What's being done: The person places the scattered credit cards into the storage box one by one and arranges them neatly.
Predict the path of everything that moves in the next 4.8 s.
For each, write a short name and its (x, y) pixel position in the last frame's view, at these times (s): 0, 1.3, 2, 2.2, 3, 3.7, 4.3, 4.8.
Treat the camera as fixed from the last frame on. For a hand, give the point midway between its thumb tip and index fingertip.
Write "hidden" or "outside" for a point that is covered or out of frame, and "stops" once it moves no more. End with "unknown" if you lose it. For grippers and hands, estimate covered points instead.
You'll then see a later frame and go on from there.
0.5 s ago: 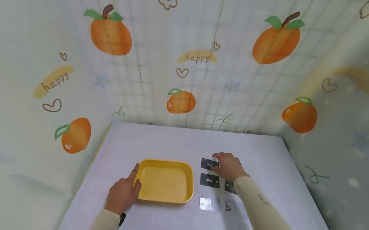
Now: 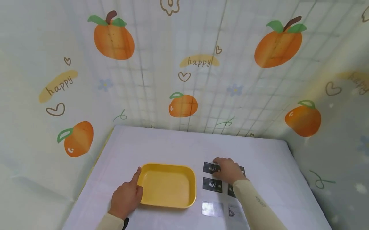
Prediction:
black VIP card: (212, 168) (212, 168) (212, 168) (212, 168) (199, 160) (158, 168) (153, 177) (154, 177)
right hand: (223, 165) (221, 164) (222, 166) (222, 167) (210, 155) (172, 166) (165, 175) (166, 174)

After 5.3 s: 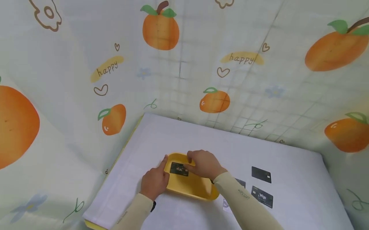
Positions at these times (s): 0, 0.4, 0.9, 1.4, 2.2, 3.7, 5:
black VIP card: (240, 183) (240, 183) (240, 183) (240, 185) (240, 185) (239, 186) (216, 170)
right hand: (199, 163) (234, 163) (254, 183) (254, 186) (254, 184) (252, 188) (230, 172)

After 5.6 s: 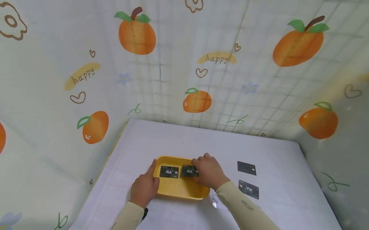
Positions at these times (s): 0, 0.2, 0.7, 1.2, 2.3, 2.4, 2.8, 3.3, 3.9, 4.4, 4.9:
black VIP card: (191, 171) (190, 173) (190, 173) (189, 174) (197, 178) stops
right hand: (204, 169) (204, 170) (204, 171) (204, 171) (234, 182) (237, 188) (234, 200) (234, 203) stops

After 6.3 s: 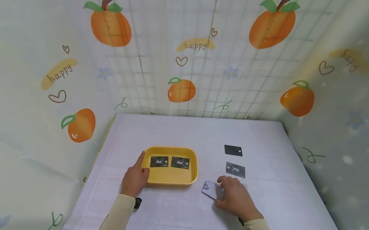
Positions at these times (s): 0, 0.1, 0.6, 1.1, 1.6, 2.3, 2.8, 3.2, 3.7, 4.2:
yellow plastic tray: (170, 166) (170, 166) (181, 173) (188, 175) stops
silver card: (212, 190) (214, 188) (219, 173) (187, 174) (175, 181) (173, 185) stops
left hand: (158, 157) (158, 157) (167, 165) (174, 166) stops
right hand: (227, 188) (230, 186) (232, 172) (202, 173) (188, 177) (185, 181) (189, 177) (223, 166) (251, 186) (250, 190)

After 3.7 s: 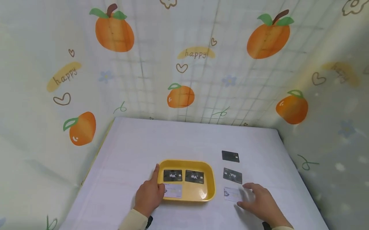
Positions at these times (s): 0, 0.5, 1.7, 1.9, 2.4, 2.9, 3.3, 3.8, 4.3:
silver card: (234, 195) (236, 196) (235, 197) (234, 197) (234, 198) (234, 188) (221, 179) (202, 179) (196, 185)
right hand: (248, 191) (247, 195) (247, 198) (247, 198) (247, 198) (248, 187) (235, 178) (217, 178) (206, 182)

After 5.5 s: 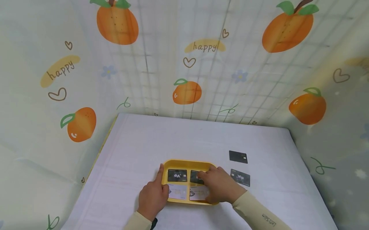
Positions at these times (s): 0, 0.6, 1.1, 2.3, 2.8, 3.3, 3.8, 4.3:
black VIP card: (240, 178) (240, 178) (240, 177) (239, 179) (239, 180) (236, 182) (220, 168) (191, 171)
right hand: (211, 186) (214, 182) (243, 177) (252, 180) (252, 181) (250, 180) (235, 169) (204, 170)

